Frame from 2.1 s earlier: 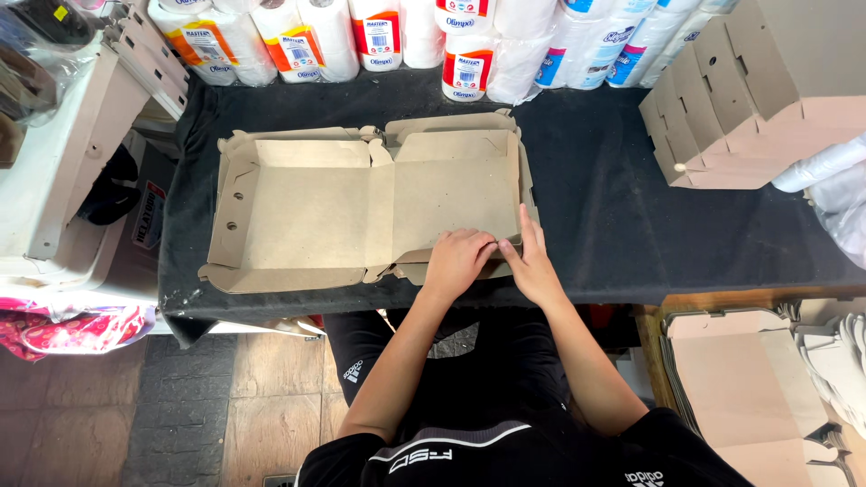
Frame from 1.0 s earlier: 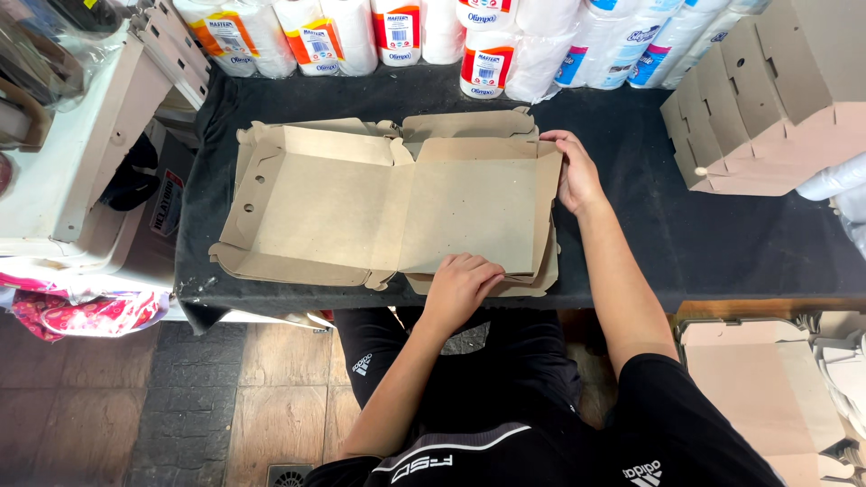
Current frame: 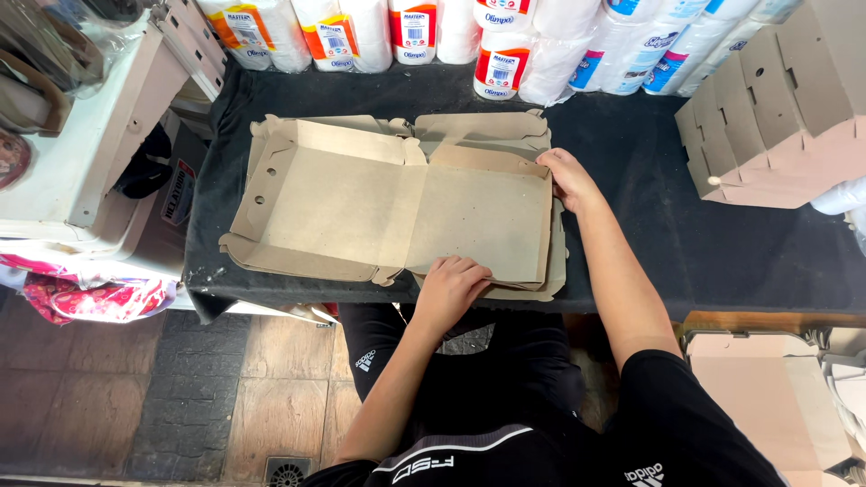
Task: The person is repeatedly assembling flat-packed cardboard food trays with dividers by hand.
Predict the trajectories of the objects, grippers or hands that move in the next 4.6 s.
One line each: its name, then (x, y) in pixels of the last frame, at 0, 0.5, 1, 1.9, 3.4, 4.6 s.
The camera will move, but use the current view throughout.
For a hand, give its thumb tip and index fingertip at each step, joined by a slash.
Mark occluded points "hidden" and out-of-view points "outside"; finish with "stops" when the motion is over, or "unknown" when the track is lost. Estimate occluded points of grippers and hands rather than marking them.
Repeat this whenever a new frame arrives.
brown cardboard clamshell food box: (399, 212) (400, 211) (388, 193) (397, 161) (478, 210) (481, 217)
left hand: (487, 281)/(488, 278) (430, 277)/(430, 270) (392, 241)/(395, 237) (397, 210)/(402, 204) (457, 266)/(463, 260) (458, 280)/(459, 271)
right hand: (537, 161)/(539, 161) (546, 148)/(541, 151) (547, 176)/(539, 169) (484, 287)/(473, 256) (485, 257)/(472, 246) (484, 267)/(477, 259)

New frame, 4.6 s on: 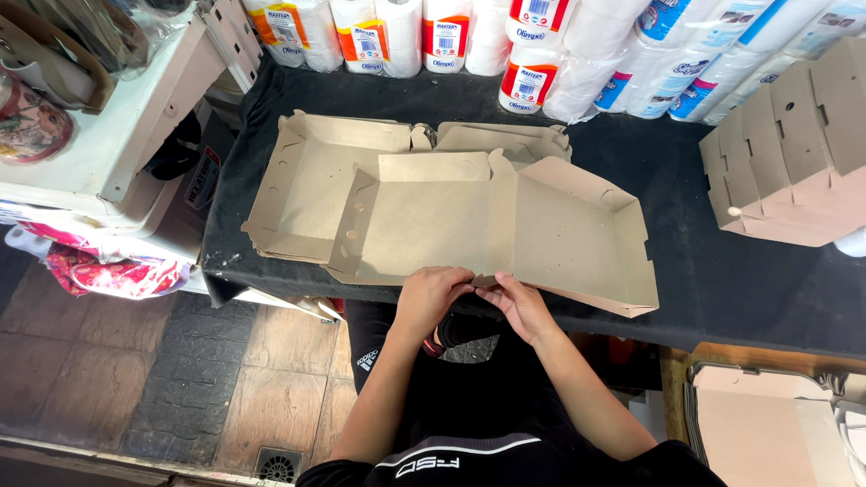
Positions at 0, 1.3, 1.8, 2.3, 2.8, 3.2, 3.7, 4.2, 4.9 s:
brown cardboard clamshell food box: (498, 227) (504, 226) (505, 219) (501, 223) (500, 223) (499, 223) (499, 226) (499, 225) (502, 200)
right hand: (497, 277)/(490, 268) (485, 276)/(494, 266) (486, 278)/(495, 265) (491, 275)/(497, 263) (506, 308)/(494, 300) (531, 238)/(515, 216) (498, 177)/(505, 155) (488, 178)/(489, 158) (528, 125)/(518, 105)

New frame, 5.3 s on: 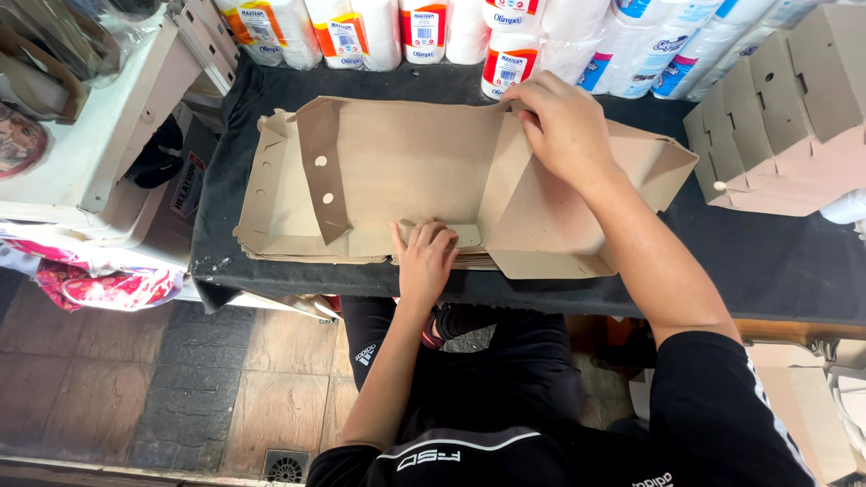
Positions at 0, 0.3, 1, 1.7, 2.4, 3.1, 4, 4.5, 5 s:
brown cardboard clamshell food box: (494, 183) (502, 192) (505, 201) (502, 204) (499, 217) (501, 223) (505, 198) (511, 203) (519, 214)
left hand: (456, 251)/(453, 239) (463, 234)/(448, 218) (461, 143)/(458, 145) (470, 167)/(458, 158) (447, 174)/(457, 190) (459, 182)/(472, 197) (352, 207)/(327, 193) (383, 215)/(370, 214) (416, 235)/(390, 230)
right hand: (522, 110)/(507, 95) (513, 133)/(493, 121) (507, 161)/(492, 155) (511, 173)/(498, 161) (502, 184)/(496, 173) (500, 187)/(498, 183) (528, 150)/(519, 137) (522, 141)/(512, 130) (457, 180)/(439, 144)

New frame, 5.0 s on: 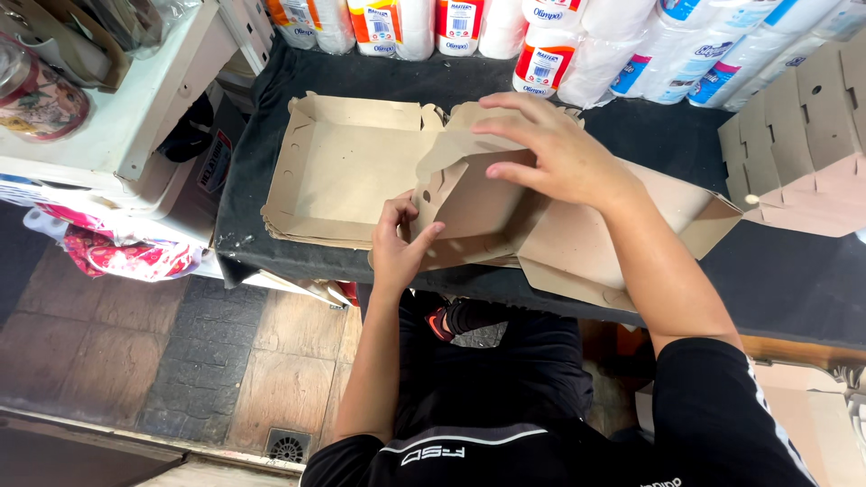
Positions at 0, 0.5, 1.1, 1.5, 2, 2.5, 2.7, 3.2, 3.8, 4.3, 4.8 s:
left hand: (440, 225)/(415, 218) (453, 238)/(423, 226) (455, 240)/(431, 229) (427, 246)/(414, 223) (407, 256)/(379, 228) (414, 246)/(398, 226) (420, 250)/(417, 234) (420, 258)/(419, 245) (429, 252)/(408, 232) (425, 248)/(409, 228) (424, 243)/(410, 230)
right hand: (490, 171)/(475, 133) (463, 185)/(447, 180) (464, 194)/(446, 175) (467, 173)/(455, 151) (488, 144)/(478, 122) (492, 141)/(484, 116) (494, 138)/(487, 112) (498, 138)/(489, 109) (492, 148)/(484, 116) (488, 140)/(490, 82) (598, 157)/(609, 121)

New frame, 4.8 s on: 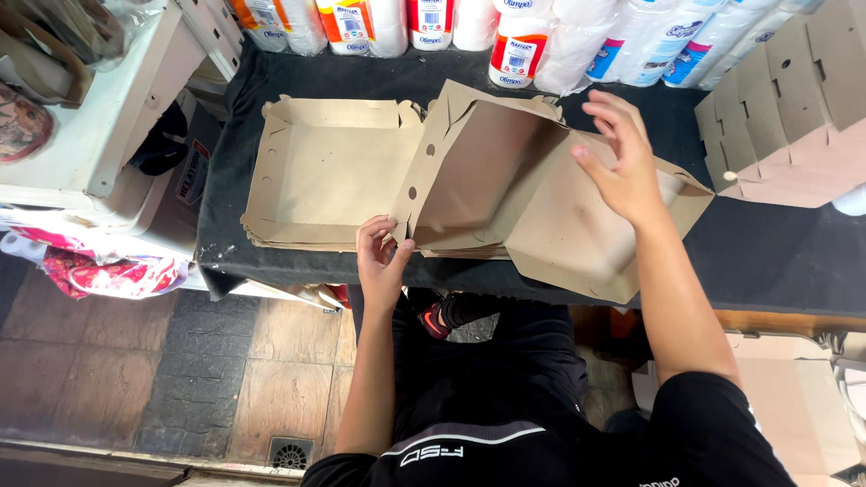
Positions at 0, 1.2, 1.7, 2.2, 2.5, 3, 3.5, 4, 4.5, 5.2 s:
brown cardboard clamshell food box: (530, 189) (604, 189) (636, 194) (615, 192) (602, 195) (621, 200) (571, 184) (572, 151) (732, 141) outside
left hand: (409, 241)/(394, 229) (507, 237)/(481, 212) (572, 264)/(575, 246) (596, 294)/(606, 261) (593, 278)/(601, 228) (595, 305)/(566, 218) (549, 274)/(501, 207) (545, 255)/(472, 208) (602, 287)/(563, 222) (618, 317)/(623, 274)
right hand: (576, 145)/(584, 107) (689, 247)/(687, 229) (663, 239)/(682, 210) (628, 236)/(655, 204) (595, 247)/(644, 205) (600, 271)/(622, 220) (552, 280)/(550, 250) (551, 273)/(552, 261) (662, 249)/(668, 239) outside

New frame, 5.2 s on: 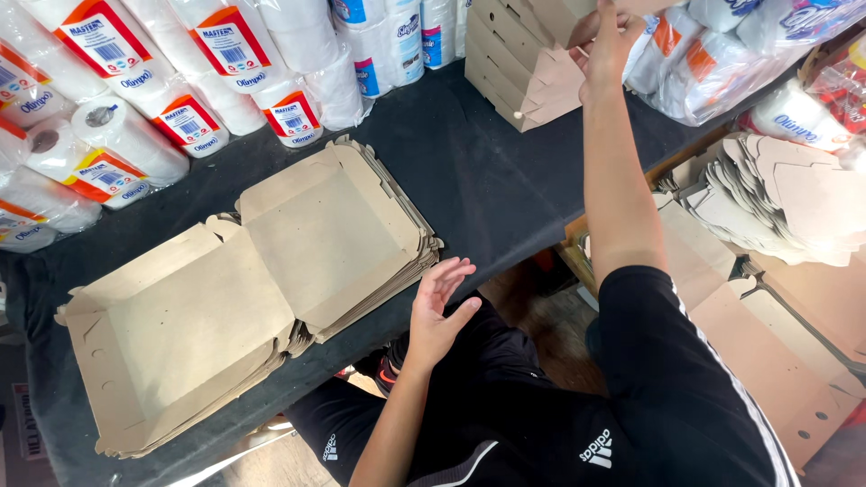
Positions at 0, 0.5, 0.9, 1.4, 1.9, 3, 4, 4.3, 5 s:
brown cardboard clamshell food box: (582, 16) (572, 9) (566, 8) (578, 10) (578, 10) hidden hidden hidden hidden
brown cardboard clamshell food box: (262, 281) (262, 281) (262, 281) (262, 281) (262, 281) (248, 288) (257, 306) (257, 308) (262, 320)
left hand: (478, 300)/(459, 262) (471, 303)/(458, 273) (467, 302)/(460, 277) (446, 300)/(443, 281) (395, 286)/(395, 275) (356, 272)/(354, 275) (370, 282)/(375, 281) (376, 286)/(381, 285) (382, 334)/(387, 332)
right hand: (606, 1)/(613, 24) outside outside (566, 16)/(578, 21) (435, 177)/(433, 169) (417, 233)/(413, 216) (407, 253)/(410, 212) (399, 268)/(404, 220) (415, 180)/(403, 173)

